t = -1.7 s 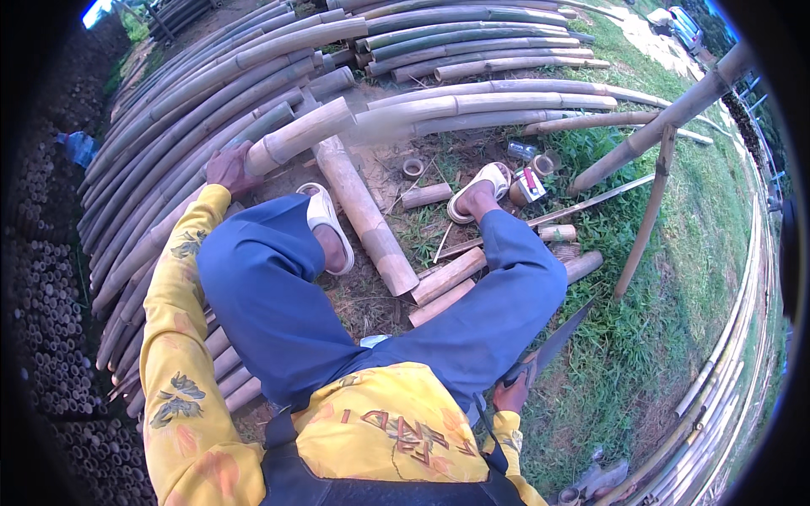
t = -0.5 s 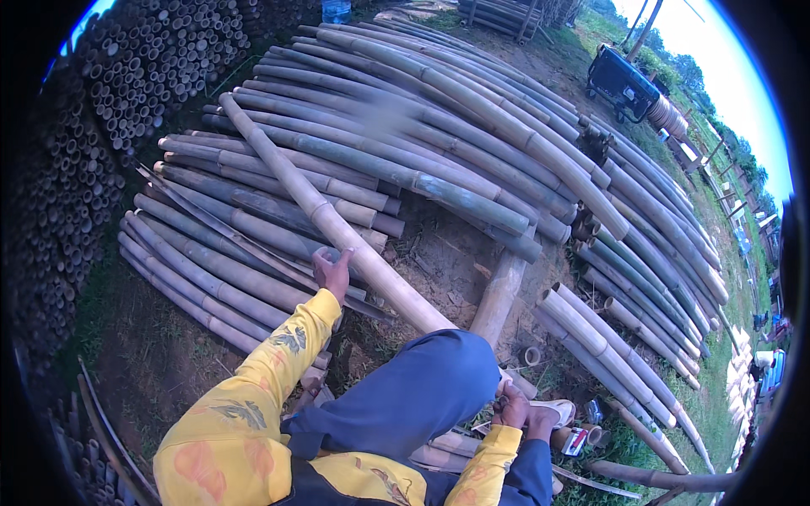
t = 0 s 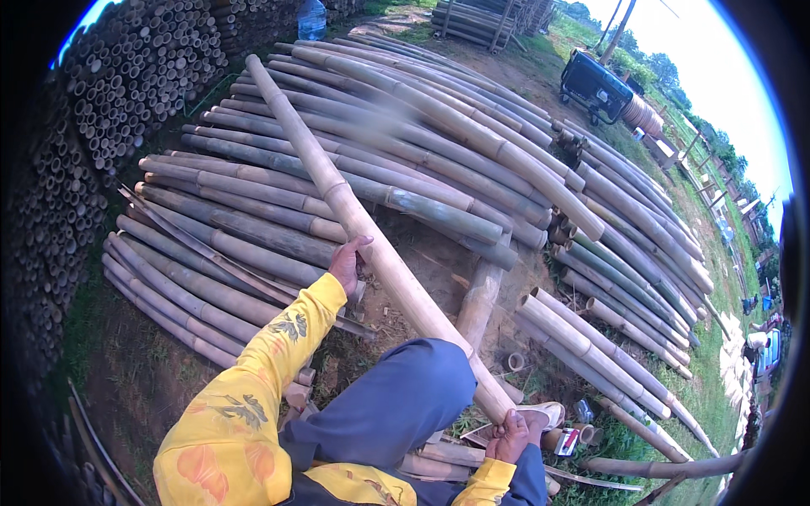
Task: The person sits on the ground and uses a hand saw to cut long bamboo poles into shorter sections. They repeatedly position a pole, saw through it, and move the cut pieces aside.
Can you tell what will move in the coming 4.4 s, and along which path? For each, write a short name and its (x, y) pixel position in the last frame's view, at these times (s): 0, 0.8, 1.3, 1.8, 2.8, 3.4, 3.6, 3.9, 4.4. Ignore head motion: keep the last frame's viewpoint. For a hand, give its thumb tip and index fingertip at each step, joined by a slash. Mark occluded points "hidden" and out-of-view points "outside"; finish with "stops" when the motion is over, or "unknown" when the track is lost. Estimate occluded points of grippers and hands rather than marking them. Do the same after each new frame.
medium-length tan bamboo pole: (354, 221) (410, 180) hidden hidden hidden hidden hidden hidden hidden
short thick pale bamboo section: (589, 354) (589, 354) (597, 363) (586, 348) (517, 229) (229, 254) (218, 259) (224, 295) (233, 282)
left hand: (368, 237)/(370, 238) (478, 223)/(485, 210) (525, 326)/(544, 302) (493, 293)/(510, 273) (394, 339)/(370, 265) (244, 226)/(229, 228) (220, 230)/(211, 244) (209, 266)/(205, 285) (236, 277)/(215, 267)
right hand: (513, 409)/(510, 414) (606, 366)/(606, 357) (548, 448)/(549, 451) (550, 437)/(559, 434) (478, 251)/(487, 245) (446, 260)/(499, 201) (490, 276)/(541, 229) (535, 325)/(577, 291) (513, 422)/(539, 397)

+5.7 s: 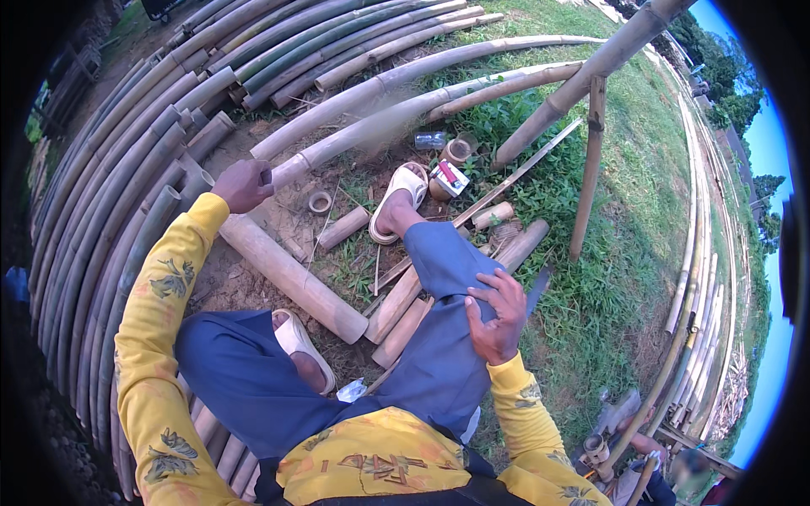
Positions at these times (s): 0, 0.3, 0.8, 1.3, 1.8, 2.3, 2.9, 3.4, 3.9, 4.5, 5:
long pale grey bamboo pole: (424, 104) (428, 107) (447, 98) (274, 187) (255, 224) (257, 227) (238, 258) (197, 293) (164, 337) stops
thin split bamboo strip: (179, 445) (179, 445) (179, 445) (179, 445) (179, 445) (179, 445) (179, 445) (179, 445) (183, 435) (173, 414) (143, 385)
left hand: (274, 189)/(265, 182) (353, 150)/(339, 132) (371, 138)/(360, 121) (169, 294)/(160, 270) (127, 373)/(123, 360) (253, 270)/(228, 237) (238, 279)/(224, 263) (172, 353)/(157, 331) (221, 382)/(210, 383) (158, 423)/(166, 414) (155, 347)/(159, 351)
right hand: (471, 303)/(473, 294) (481, 317)/(481, 305) (492, 318)/(493, 307) (494, 303)/(492, 295) (487, 289)/(486, 281) (495, 289)/(495, 282) (485, 289)/(496, 267) (444, 258)/(443, 236) (250, 337)/(244, 329) (246, 282)/(235, 282) (306, 249)/(269, 242)

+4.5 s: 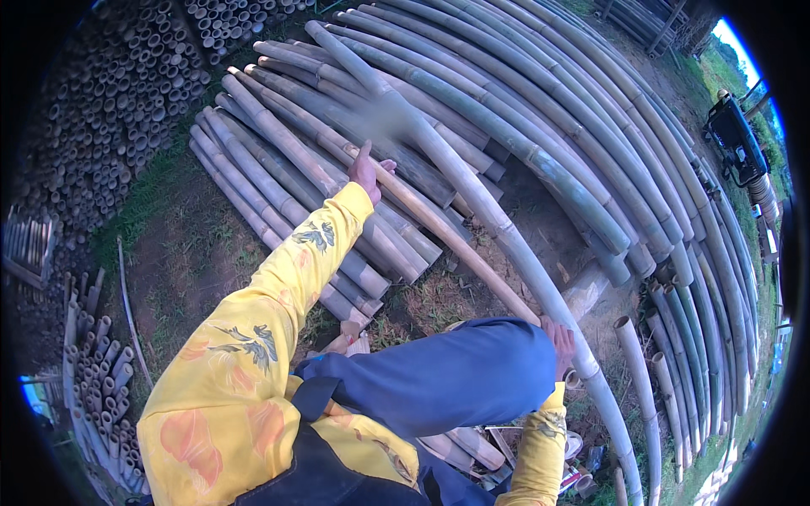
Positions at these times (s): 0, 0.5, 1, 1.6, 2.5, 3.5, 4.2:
long pale grey bamboo pole: (513, 240) (513, 240) (513, 240) (513, 240) (582, 353) (581, 347) (581, 355)
thin split bamboo strip: (392, 187) (463, 187) (485, 216) (534, 244) (541, 259) (514, 225) (505, 221)
left hand: (371, 147)/(378, 158) (478, 189)/(467, 186) (509, 226)/(506, 226) (537, 292)/(549, 263) (532, 299)/(545, 280) (500, 242)/(523, 224) (511, 251)/(518, 238)
right hand: (538, 330)/(542, 319) (556, 392)/(574, 367) (582, 417)/(597, 393) (579, 383)/(589, 363) outside (378, 474)/(385, 482) outside

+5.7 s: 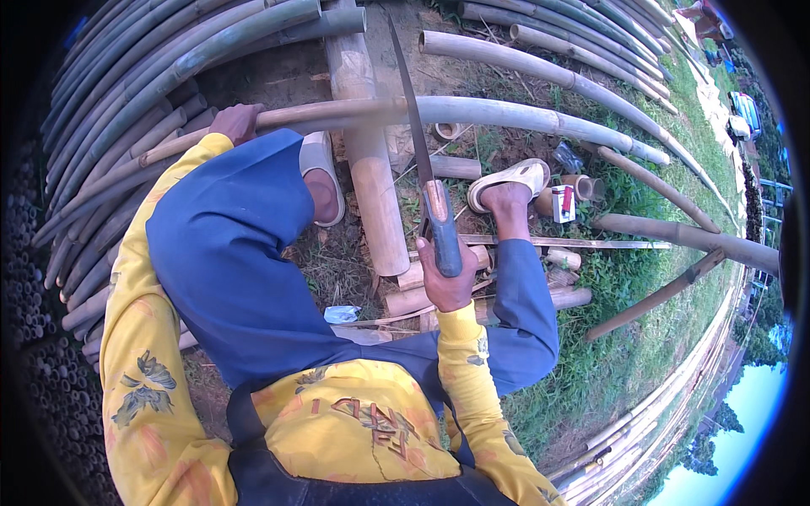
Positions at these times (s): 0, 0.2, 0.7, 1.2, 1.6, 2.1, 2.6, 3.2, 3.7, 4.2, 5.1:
hand saw: (424, 164) (429, 220) (427, 220) (425, 235) (422, 124) (414, 119) (429, 228) (429, 228) (427, 228) (427, 225) (432, 239)
long pale grey bamboo pole: (380, 114) (378, 115) (373, 116) (373, 116) (366, 117) (356, 113) stops
thin split bamboo strip: (215, 130) (217, 132) (215, 130) (215, 131) (202, 124) (205, 86) stops
left hand: (262, 134)/(257, 118) (261, 136)/(258, 119) (259, 138)/(257, 119) (260, 135)/(257, 119) (272, 128)/(264, 108) (305, 131)/(301, 98) (304, 136)/(301, 112) (304, 129)/(299, 112) (302, 132)/(298, 112) (303, 130)/(297, 111) (309, 100)/(295, 116)
right hand: (420, 251)/(427, 236) (422, 291)/(430, 273) (421, 290)/(428, 269) (425, 303)/(428, 286) (418, 195)/(425, 202) (415, 190)/(426, 191) (428, 311)/(433, 290) (428, 310)/(433, 292) (426, 308)/(431, 285) (427, 305)/(432, 284) (429, 326)/(437, 303)

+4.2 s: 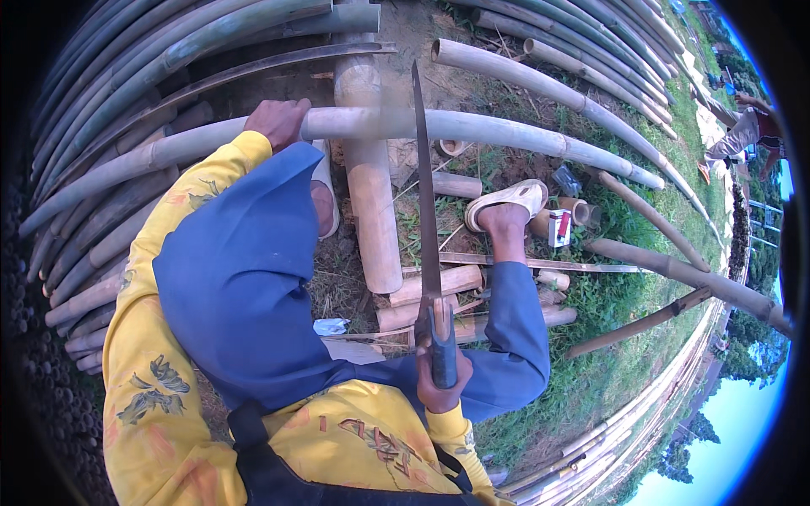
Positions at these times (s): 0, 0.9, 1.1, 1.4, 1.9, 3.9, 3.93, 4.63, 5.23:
hand saw: (429, 253) (432, 267) (436, 157) (432, 262) (433, 252) (435, 161) (436, 169) (428, 260) (433, 247)
long pale grey bamboo pole: (375, 123) (369, 125) (380, 125) (374, 125) (374, 125) (393, 130) (399, 130) (377, 122) (379, 123)
left hand: (302, 135)/(296, 114) (312, 105)/(294, 120) (320, 103)/(303, 116) (313, 107)/(293, 119) (312, 108)/(294, 119) (316, 109)/(299, 116) (321, 110)/(303, 116) (300, 108)/(284, 117) (310, 107)/(293, 114)
right hand: (424, 333)/(431, 314) (425, 353)/(434, 332) (432, 250)/(437, 245) (425, 342)/(431, 324) (425, 331)/(435, 310) (419, 246)/(426, 235) (418, 251)/(426, 238) (421, 351)/(430, 335) (425, 339)/(432, 323)

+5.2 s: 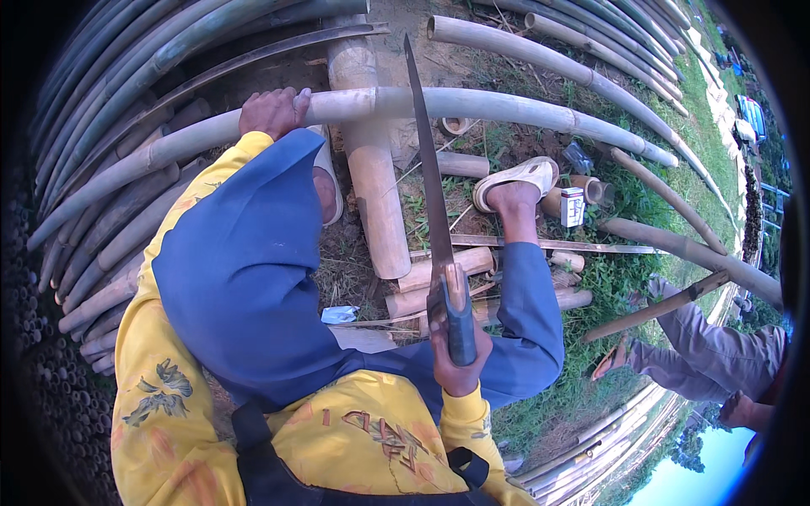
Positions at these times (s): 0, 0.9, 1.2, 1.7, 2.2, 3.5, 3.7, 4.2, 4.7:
hand saw: (439, 228) (432, 243) (433, 117) (434, 137) (433, 125) (435, 169) (435, 188) (434, 188) (434, 199)
right hand: (433, 324)/(440, 308) (425, 340)/(438, 312) (427, 197)/(435, 198) (431, 219)/(436, 209) (433, 216)/(436, 213) (434, 256)/(439, 243) (428, 279)/(436, 259) (432, 281)/(439, 258) (429, 289)/(440, 260)

